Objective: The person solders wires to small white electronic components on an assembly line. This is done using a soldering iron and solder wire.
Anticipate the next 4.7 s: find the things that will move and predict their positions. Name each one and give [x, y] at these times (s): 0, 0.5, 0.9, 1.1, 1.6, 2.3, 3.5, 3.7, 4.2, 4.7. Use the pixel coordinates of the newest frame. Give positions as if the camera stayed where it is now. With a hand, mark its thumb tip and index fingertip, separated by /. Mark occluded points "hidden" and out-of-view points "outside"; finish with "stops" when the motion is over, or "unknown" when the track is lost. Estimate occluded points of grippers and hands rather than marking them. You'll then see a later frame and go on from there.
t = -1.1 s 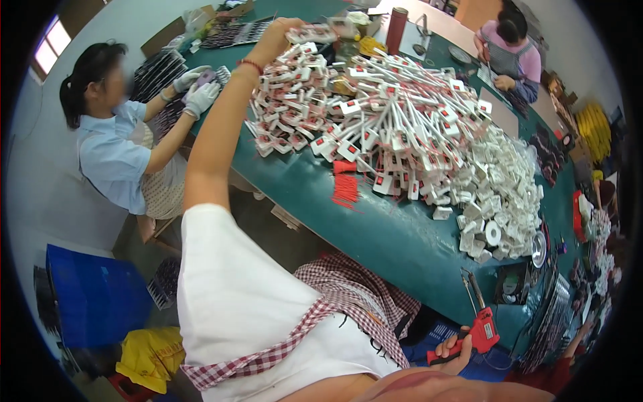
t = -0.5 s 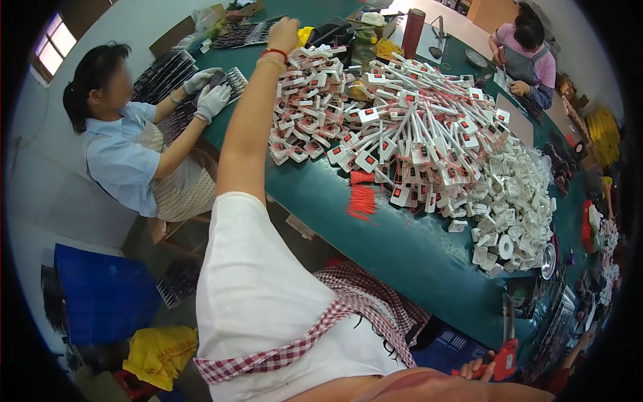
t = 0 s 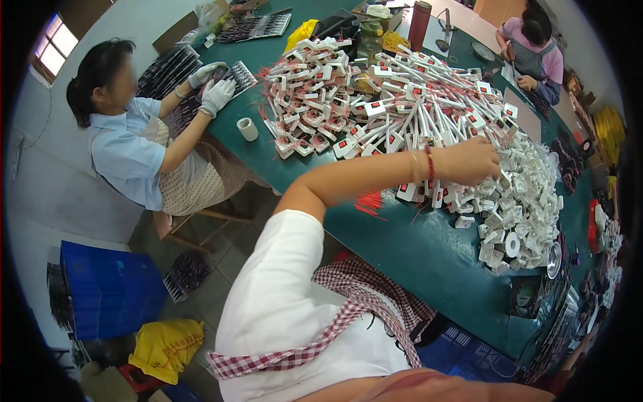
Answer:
red soldering gun: [504, 383] outside outside outside [515, 391] [525, 365] [514, 363] [514, 363] [510, 363] [508, 363]
bunch of white stemmed components with red wires: hidden hidden hidden hidden hidden hidden [420, 136] [415, 140] [414, 147] [406, 145]
left hand: [481, 172]/[491, 177] [470, 140]/[476, 130] [470, 105]/[474, 99] [460, 93]/[465, 90] [405, 106]/[440, 107] [439, 118]/[416, 103] [429, 124]/[415, 108] [423, 119]/[407, 105] [421, 117]/[415, 113] [416, 105]/[421, 107]
right hand: [541, 379]/[542, 368] [534, 362]/[534, 353] outside outside/[506, 396] [507, 391]/[512, 379] [516, 367]/[520, 354] [506, 365]/[509, 352] stops

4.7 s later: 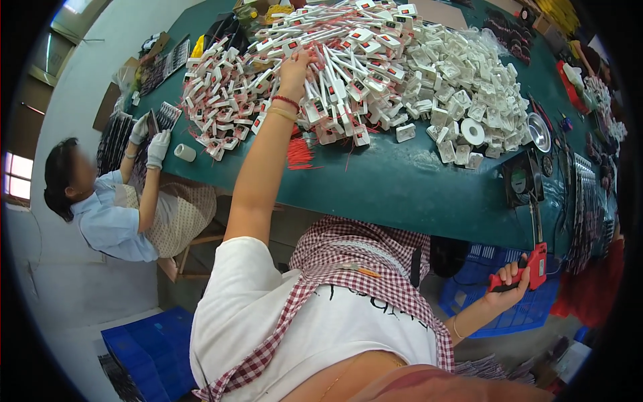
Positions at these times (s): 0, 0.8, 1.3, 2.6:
bunch of white stemmed components with red wires: [318, 93] [325, 112] [336, 121] [436, 179]
left hand: [306, 54]/[313, 54] [314, 58]/[323, 57] [328, 70]/[333, 67] [417, 178]/[416, 159]
right hand: [529, 268]/[527, 254] [524, 266]/[520, 251] [522, 267]/[518, 252] [518, 266]/[512, 252]

